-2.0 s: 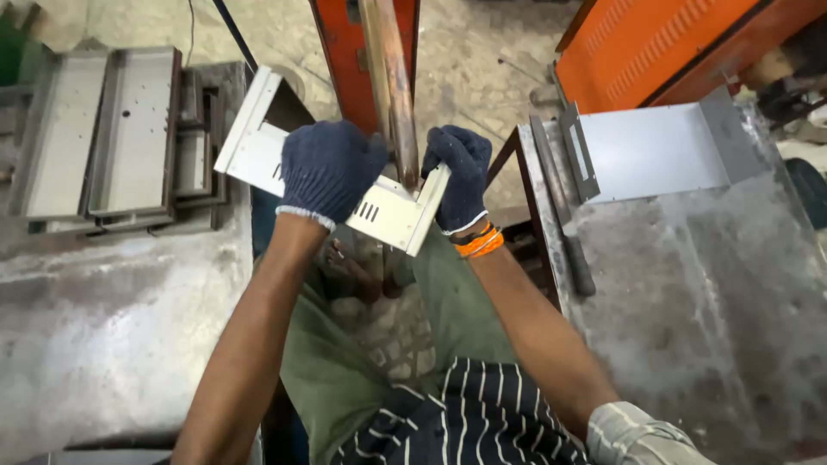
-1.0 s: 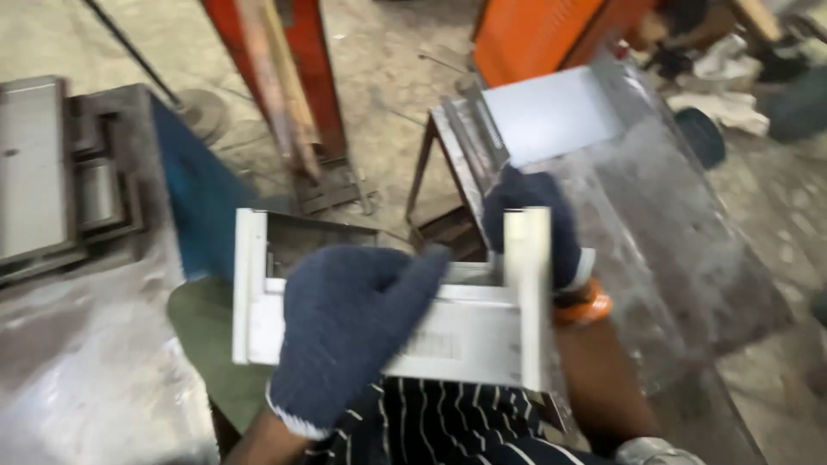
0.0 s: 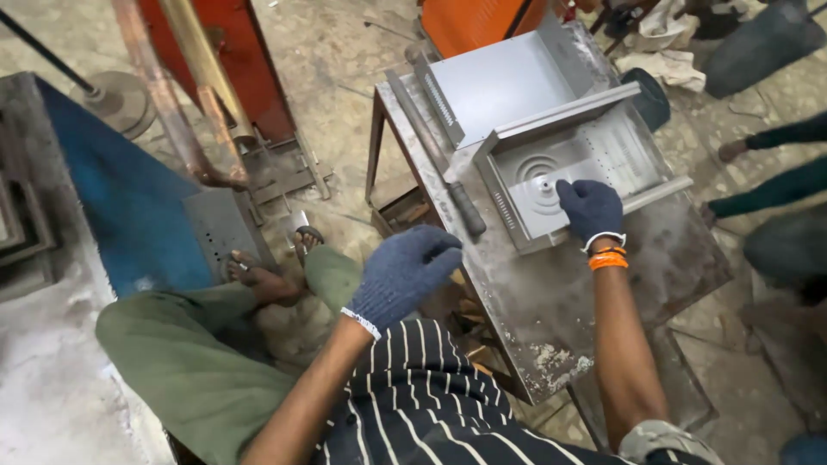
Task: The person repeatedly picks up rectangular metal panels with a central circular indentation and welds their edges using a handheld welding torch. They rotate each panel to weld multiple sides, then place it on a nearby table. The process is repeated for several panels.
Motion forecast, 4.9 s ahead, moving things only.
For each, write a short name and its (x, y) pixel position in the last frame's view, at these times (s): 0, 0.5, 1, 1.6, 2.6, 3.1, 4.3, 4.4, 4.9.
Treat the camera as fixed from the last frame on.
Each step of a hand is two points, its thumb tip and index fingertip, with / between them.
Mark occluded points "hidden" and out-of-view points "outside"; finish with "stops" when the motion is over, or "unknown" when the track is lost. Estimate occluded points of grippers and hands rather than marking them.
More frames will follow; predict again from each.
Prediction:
assembled metal chassis with side plates: (571, 171) (564, 199) stops
left hand: (457, 255)/(455, 251) (231, 334)/(231, 316) outside outside outside outside (6, 462)/outside outside (19, 434)/outside
right hand: (554, 185)/(563, 202) (233, 331)/(250, 326) (187, 411)/(212, 389) (181, 421)/(206, 404) outside outside outside (6, 447)/outside (66, 391)/(146, 268)

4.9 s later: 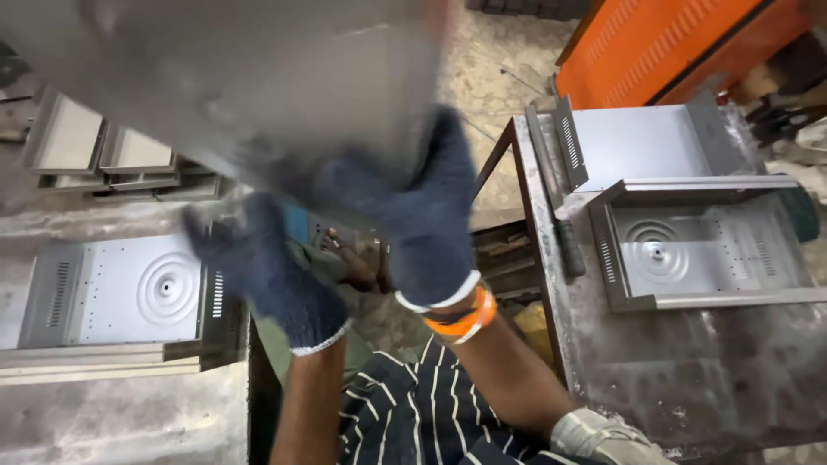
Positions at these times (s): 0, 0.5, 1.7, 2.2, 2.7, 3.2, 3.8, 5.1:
metal panel with circular indentation: (258, 84) (569, 105) (450, 131) (437, 120) (422, 109) (420, 120) (425, 111) (414, 99)
narrow flanged metal side plate: (140, 146) (140, 146) (174, 104) (229, 88) (317, 171) (332, 159) (335, 131) (324, 115)
left hand: (255, 208)/(163, 231) (501, 221)/(506, 209) (218, 135)/(205, 129) (211, 158)/(232, 153) (318, 235)/(350, 231) (337, 225)/(368, 221) (346, 203)/(378, 198) (390, 194)/(337, 154)
right hand: (331, 167)/(385, 120) (525, 211)/(491, 194) (437, 275)/(435, 264) (427, 240)/(425, 231) (415, 218)/(416, 211) (419, 225)/(418, 217) (421, 253)/(427, 216) (426, 244)/(426, 208)

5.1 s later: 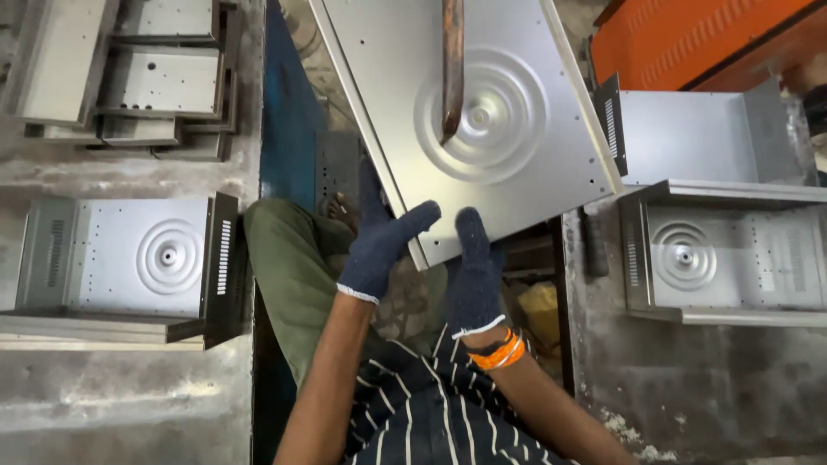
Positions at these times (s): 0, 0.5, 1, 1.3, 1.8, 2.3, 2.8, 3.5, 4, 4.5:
metal panel with circular indentation: (465, 97) (470, 110) (500, 94) (534, 42) (526, 31) (524, 27) (522, 23) (450, 69) (418, 85) (464, 83)
narrow flanged metal side plate: (364, 129) (368, 133) (391, 109) (422, 54) (420, 49) (418, 51) (422, 38) (377, 151) (398, 196) (439, 193)
left hand: (431, 213)/(369, 158) (410, 210)/(371, 155) (409, 175)/(386, 127) (434, 104)/(409, 61) (437, 93)/(408, 55) (439, 94)/(409, 52) (442, 102)/(412, 64) (485, 202)/(408, 174) (220, 119)/(187, 95) (271, 116)/(272, 89)
right hand: (463, 261)/(467, 222) (552, 234)/(529, 209) (632, 167)/(602, 146) (649, 128)/(628, 108) (614, 99)/(606, 77) (597, 104)/(596, 83) (592, 105)/(591, 89) (606, 142)/(590, 119) (550, 143)/(539, 112) (603, 147)/(589, 134)

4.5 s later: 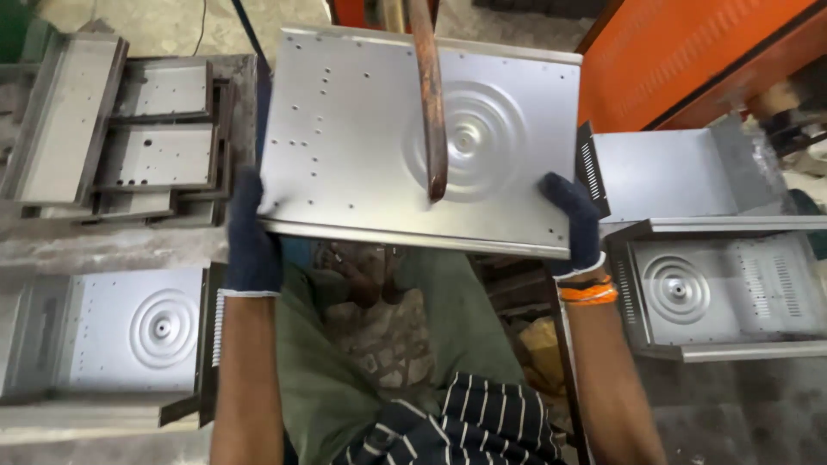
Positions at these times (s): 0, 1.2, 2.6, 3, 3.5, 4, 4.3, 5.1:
metal panel with circular indentation: (424, 139) (540, 133) (518, 124) (496, 118) (487, 117) (491, 122) (459, 120) (415, 115)
narrow flanged metal side plate: (413, 240) (536, 234) (523, 222) (505, 216) (490, 213) (496, 222) (462, 223) (414, 216)
left hand: (249, 186)/(248, 162) (413, 169)/(397, 135) (442, 231)/(384, 147) (421, 233)/(365, 150) (408, 225)/(354, 149) (408, 228)/(353, 152) (382, 229)/(326, 153) (329, 224)/(275, 150)
right hand: (558, 184)/(545, 172) (671, 191)/(662, 177) (623, 206)/(644, 146) (602, 172)/(631, 132) (586, 182)/(615, 137) (602, 172)/(615, 145) (575, 179)/(596, 146) (528, 193)/(555, 139)

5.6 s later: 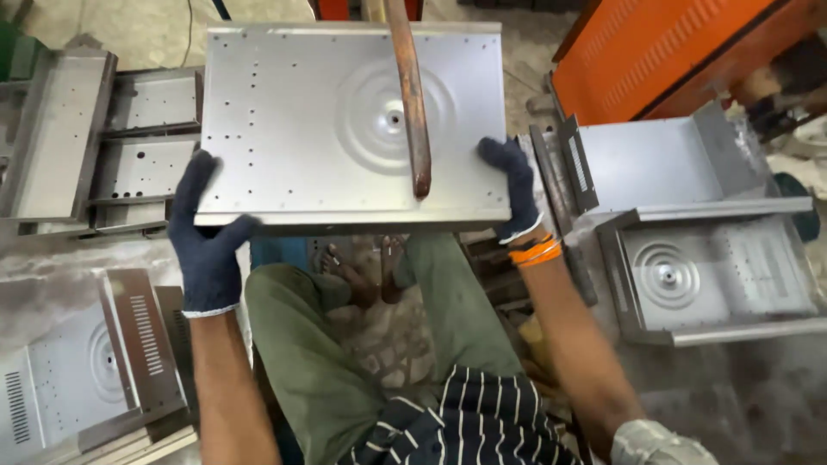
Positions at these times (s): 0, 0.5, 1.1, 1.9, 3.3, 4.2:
metal panel with circular indentation: (355, 125) (329, 127) (324, 127) (435, 142) (449, 185) (469, 193)
narrow flanged metal side plate: (355, 225) (330, 230) (329, 229) (429, 242) (363, 218) (383, 213)
left hand: (258, 225)/(207, 155) (204, 215)/(167, 163) (194, 212)/(167, 174) (288, 211)/(304, 187) (366, 160)/(352, 145) (370, 141)/(371, 163)
right hand: (486, 141)/(461, 135) (465, 150)/(443, 125) (457, 146)/(438, 123) (555, 226)/(575, 174) (572, 165)/(573, 148) (423, 152)/(463, 176)

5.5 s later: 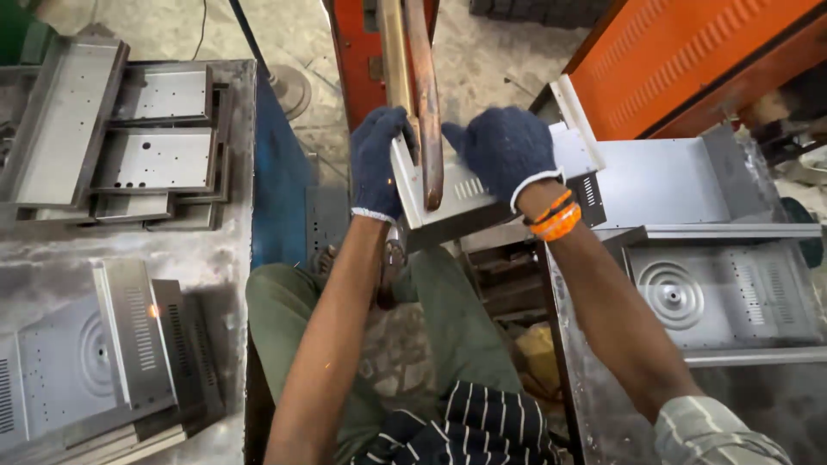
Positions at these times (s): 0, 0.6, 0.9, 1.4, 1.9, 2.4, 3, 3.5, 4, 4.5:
metal panel with circular indentation: (491, 181) (489, 177) (494, 189) (495, 255) (444, 317) (333, 265) (322, 181) (326, 171) (331, 173) (346, 155)
narrow flanged metal side plate: (407, 194) (411, 190) (412, 196) (390, 268) (434, 270) (238, 199) (250, 98) (248, 97) (258, 99) (266, 83)
left hand: (395, 116)/(406, 126) (396, 116)/(407, 123) (397, 132)/(408, 138) (374, 192)/(388, 203) (220, 273)/(255, 272) (368, 212)/(341, 238) (375, 128)/(344, 152) (373, 119)/(348, 149) (381, 128)/(350, 149) (390, 105)/(362, 130)
right hand: (446, 129)/(483, 148) (450, 127)/(487, 147) (451, 142)/(490, 165) (447, 205)/(489, 233) (526, 251)/(510, 273) (491, 222)/(474, 196) (428, 143)/(430, 128) (419, 136)/(423, 125) (437, 143)/(439, 121) (454, 104)/(441, 108)

